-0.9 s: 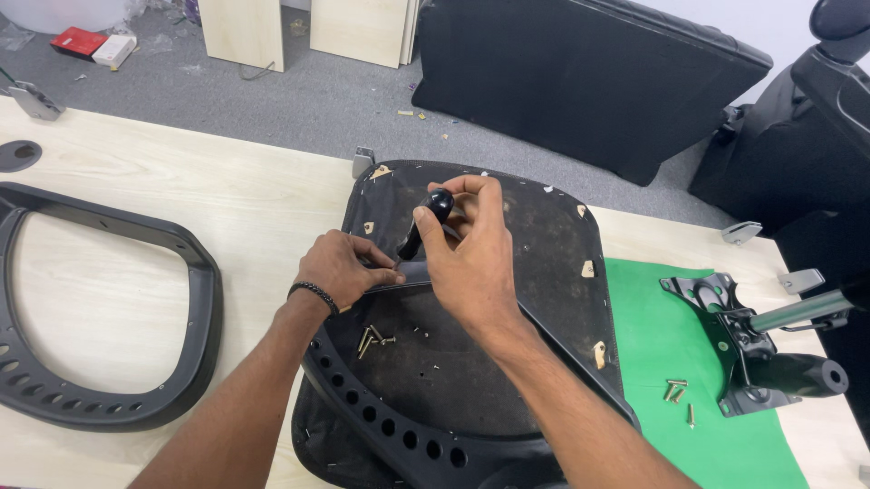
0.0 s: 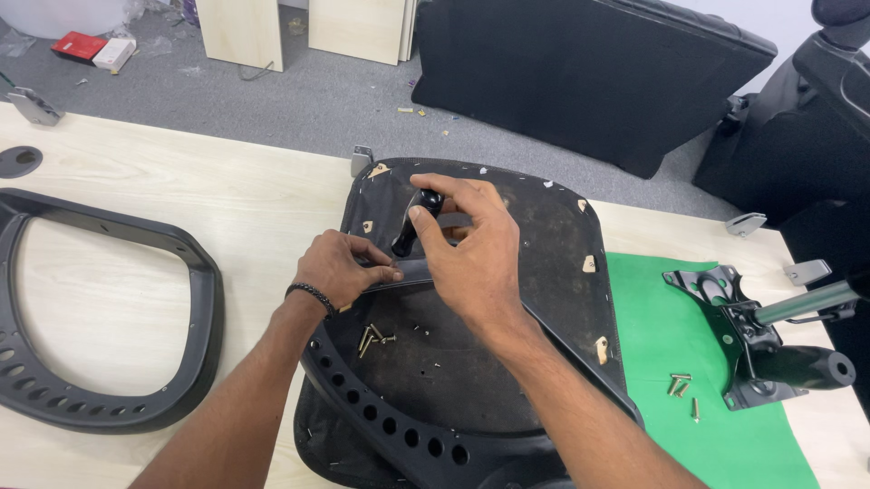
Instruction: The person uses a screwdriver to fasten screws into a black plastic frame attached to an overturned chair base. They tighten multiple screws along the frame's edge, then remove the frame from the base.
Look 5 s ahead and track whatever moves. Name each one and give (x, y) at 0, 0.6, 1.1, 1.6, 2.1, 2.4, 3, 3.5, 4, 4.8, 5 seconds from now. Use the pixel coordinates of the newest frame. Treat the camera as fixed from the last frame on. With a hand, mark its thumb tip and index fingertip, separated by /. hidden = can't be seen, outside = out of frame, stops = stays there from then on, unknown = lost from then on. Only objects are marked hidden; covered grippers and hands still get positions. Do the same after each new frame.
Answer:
black-handled screwdriver: (415, 223) (416, 222) (418, 224) (415, 225) (417, 224) (419, 226) (421, 234) (427, 242) (424, 253) stops
left hand: (401, 281)/(388, 272) (403, 283)/(390, 273) (403, 285)/(386, 275) (401, 281)/(390, 273) (379, 279)/(388, 267) (353, 280)/(388, 270) (388, 282)/(392, 273) (390, 285)/(393, 275) (391, 288)/(391, 277) (397, 292)/(392, 282) (396, 293)/(392, 279)
right hand: (415, 215)/(415, 183) (427, 212)/(416, 179) (426, 215)/(416, 180) (414, 214)/(412, 184) (425, 214)/(423, 184) (429, 216)/(422, 191) (426, 218)/(420, 194) (423, 246)/(416, 224) (430, 226)/(448, 213) (421, 251)/(439, 220) (437, 274)/(436, 238)

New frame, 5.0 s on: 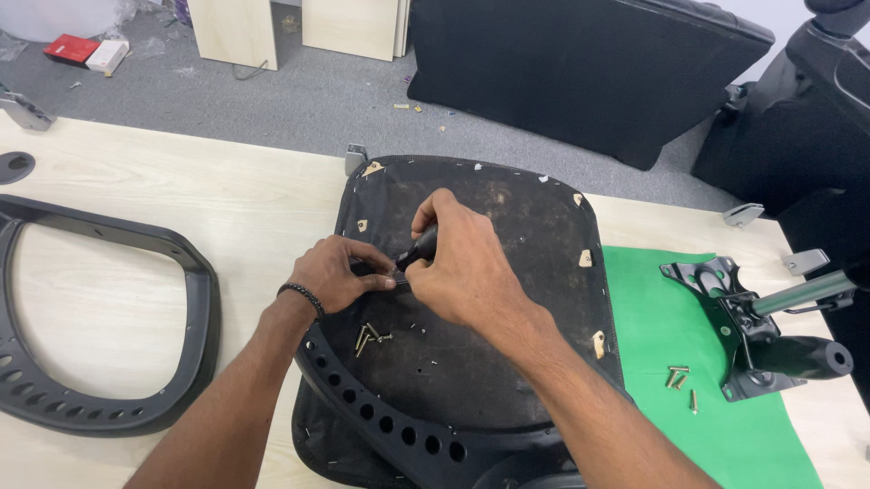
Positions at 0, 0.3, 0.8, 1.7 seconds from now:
black-handled screwdriver: (420, 249) (413, 259) (423, 248) (420, 269)
left hand: (392, 289)/(388, 275) (390, 291)/(388, 278) (353, 277)/(371, 254) (364, 276)/(371, 260)
right hand: (431, 270)/(429, 233) (421, 232)/(443, 229) (400, 264)/(415, 232) (422, 276)/(423, 261)

